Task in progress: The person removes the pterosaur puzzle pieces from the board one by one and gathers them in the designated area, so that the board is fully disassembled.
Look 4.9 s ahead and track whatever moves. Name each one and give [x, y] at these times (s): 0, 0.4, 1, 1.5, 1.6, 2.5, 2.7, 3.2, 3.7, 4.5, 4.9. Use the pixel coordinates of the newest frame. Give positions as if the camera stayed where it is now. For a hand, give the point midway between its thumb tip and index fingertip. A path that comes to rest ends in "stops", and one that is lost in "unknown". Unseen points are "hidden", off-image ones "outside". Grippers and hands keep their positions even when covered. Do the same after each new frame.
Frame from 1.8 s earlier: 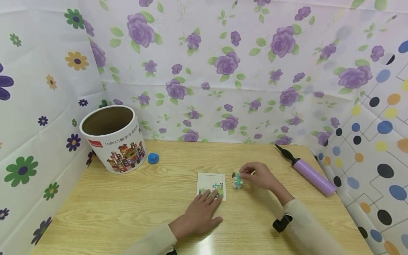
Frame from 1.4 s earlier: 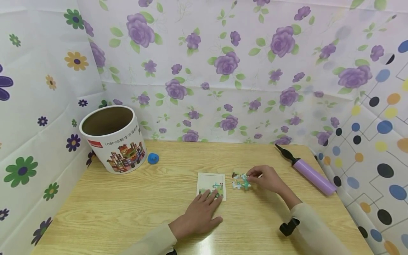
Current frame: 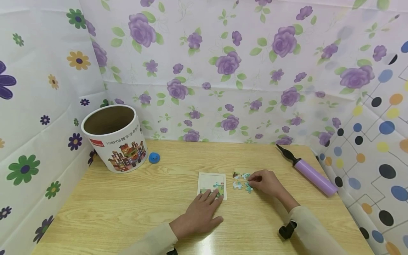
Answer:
white and teal puzzle piece: [219, 186] [219, 186] [219, 186] [219, 186] [219, 186] [218, 186] [218, 186] [218, 186] [218, 186] [219, 186] [229, 182]
right hand: [245, 180] [244, 175] [227, 173] [217, 177] [216, 178] [213, 181] [213, 182] [214, 183] [214, 182] [215, 180] [227, 177]

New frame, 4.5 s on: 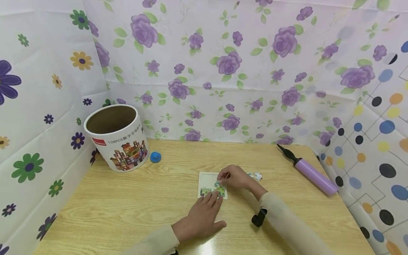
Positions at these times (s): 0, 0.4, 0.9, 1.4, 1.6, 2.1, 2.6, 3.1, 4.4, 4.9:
white and teal puzzle piece: [219, 185] [230, 181] [251, 180] [260, 186] stops
right hand: [216, 180] [228, 176] [248, 176] [255, 180] [255, 181] [255, 181] [244, 176] [226, 176] [202, 186] [202, 186]

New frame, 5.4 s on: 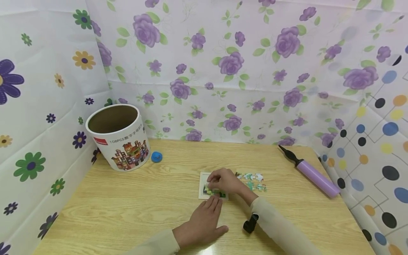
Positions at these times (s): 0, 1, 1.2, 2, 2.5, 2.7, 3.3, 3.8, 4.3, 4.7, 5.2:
yellow-green puzzle piece with dark corner: [208, 190] [235, 188] [238, 192] [241, 197] stops
right hand: [205, 183] [232, 180] [236, 185] [237, 190] [237, 190] [236, 188] [221, 184] [209, 186] [208, 189] [208, 189] [211, 183]

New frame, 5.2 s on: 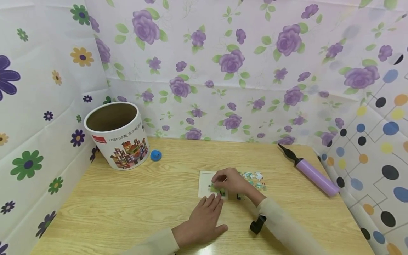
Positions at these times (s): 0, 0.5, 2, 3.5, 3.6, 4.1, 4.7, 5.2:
green puzzle edge piece: [214, 188] [231, 185] [251, 196] hidden hidden hidden hidden [252, 196]
green puzzle corner piece: [222, 193] [222, 193] [222, 193] [222, 192] [222, 192] [222, 191] [223, 190] [232, 187]
right hand: [210, 182] [226, 178] [246, 191] [218, 185] [218, 186] [218, 187] [219, 185] [229, 180]

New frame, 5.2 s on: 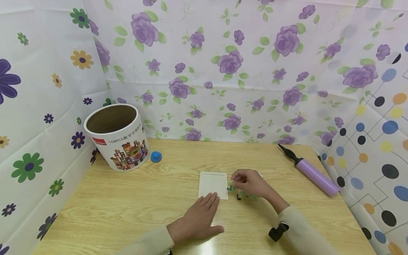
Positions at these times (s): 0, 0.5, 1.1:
green puzzle corner piece: [232, 188] [247, 190] [264, 193]
right hand: [229, 181] [245, 181] [259, 185]

